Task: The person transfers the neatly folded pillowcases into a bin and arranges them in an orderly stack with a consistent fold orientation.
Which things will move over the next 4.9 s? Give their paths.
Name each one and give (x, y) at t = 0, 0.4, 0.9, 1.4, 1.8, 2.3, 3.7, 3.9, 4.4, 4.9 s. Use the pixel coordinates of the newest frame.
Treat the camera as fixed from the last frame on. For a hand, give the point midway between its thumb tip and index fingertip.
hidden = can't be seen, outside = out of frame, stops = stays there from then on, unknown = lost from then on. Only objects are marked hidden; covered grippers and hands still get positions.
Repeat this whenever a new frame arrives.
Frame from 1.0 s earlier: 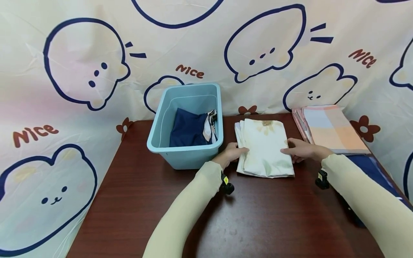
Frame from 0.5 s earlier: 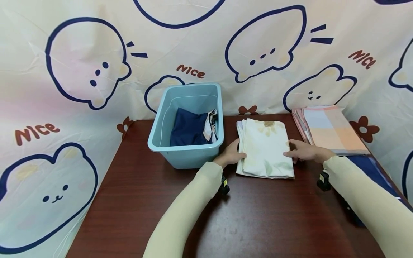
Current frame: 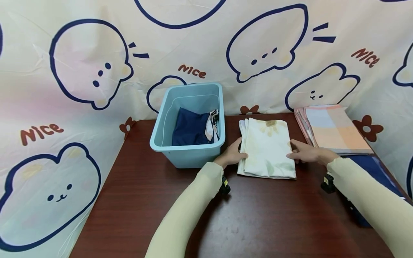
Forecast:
folded white floral pillowcases: (267, 148) (268, 149) (268, 149) (270, 150) (271, 149) (273, 150) (280, 146) (280, 144) (277, 141) (274, 135)
left hand: (241, 144) (243, 145) (243, 146) (245, 146) (247, 145) (250, 145) (256, 138) (256, 136) (253, 133) (248, 128)
right hand: (283, 152) (282, 150) (284, 148) (285, 148) (286, 148) (286, 147) (291, 142) (292, 140) (291, 136) (288, 130)

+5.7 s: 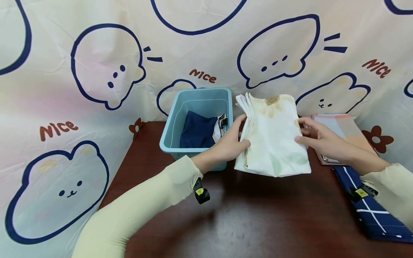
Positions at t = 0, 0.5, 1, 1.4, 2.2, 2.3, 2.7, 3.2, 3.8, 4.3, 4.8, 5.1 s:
folded white floral pillowcases: (272, 135) (263, 134) (255, 132) (247, 130) (235, 127) (234, 127) (229, 124) (221, 122) (211, 118) (204, 114) (200, 114) (199, 114)
left hand: (244, 126) (235, 126) (225, 124) (218, 122) (207, 118) (207, 118) (203, 116) (196, 113) (189, 109) (182, 104) stops
right hand: (288, 130) (280, 130) (272, 127) (265, 124) (252, 122) (251, 121) (246, 119) (239, 117) (228, 111) (219, 108) (216, 109) (213, 109)

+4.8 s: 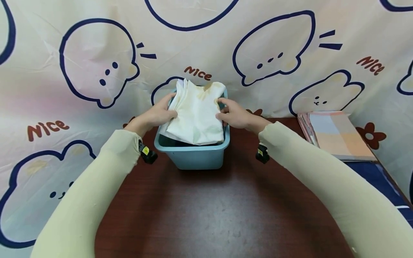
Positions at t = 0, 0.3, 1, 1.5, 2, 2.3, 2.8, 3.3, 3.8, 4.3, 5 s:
folded white floral pillowcases: (196, 113) (195, 112) (195, 116) (195, 118) (194, 121) (195, 122) (196, 130) (198, 131) (203, 131) stops
left hand: (174, 102) (175, 102) (176, 107) (176, 109) (178, 111) (179, 112) (182, 113) (188, 116) (191, 117) (197, 114) (198, 118)
right hand: (211, 107) (209, 108) (205, 112) (205, 114) (204, 116) (204, 117) (203, 120) (202, 120) (203, 119) (206, 119) (207, 127)

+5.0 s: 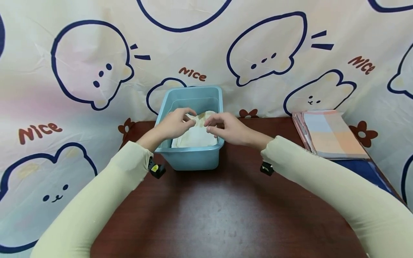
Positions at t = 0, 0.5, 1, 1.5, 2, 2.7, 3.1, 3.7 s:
left hand: (193, 119) (200, 123) (206, 130) (211, 135) (216, 140) (230, 152) (238, 164) (242, 167)
right hand: (201, 128) (217, 132) (228, 135) (241, 138) (252, 143) (264, 148) (267, 153) (274, 158)

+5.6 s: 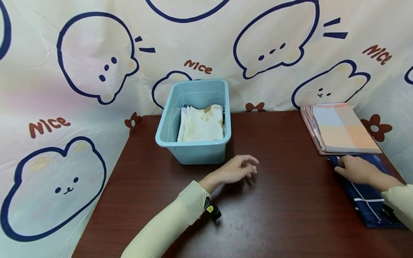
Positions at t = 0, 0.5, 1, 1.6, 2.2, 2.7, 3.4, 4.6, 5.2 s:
folded navy pillowcase with white stripes: hidden (343, 189) (317, 187) (314, 187) (314, 187) (312, 186) (304, 183) stops
left hand: (252, 165) (256, 169) (260, 172) (271, 179) (279, 178) (281, 175) (280, 175) stops

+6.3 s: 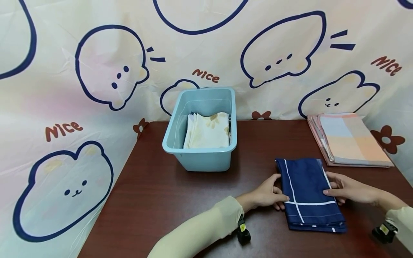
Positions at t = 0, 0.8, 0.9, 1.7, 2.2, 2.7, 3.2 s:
folded navy pillowcase with white stripes: (308, 193) (302, 188) (300, 186) (293, 177) (291, 169) (288, 162) (281, 154)
left hand: (282, 186) (275, 181) (274, 180) (266, 170) (263, 163) (259, 154) (251, 146)
right hand: (314, 182) (311, 174) (309, 173) (304, 169) (302, 161) (299, 153) (293, 146)

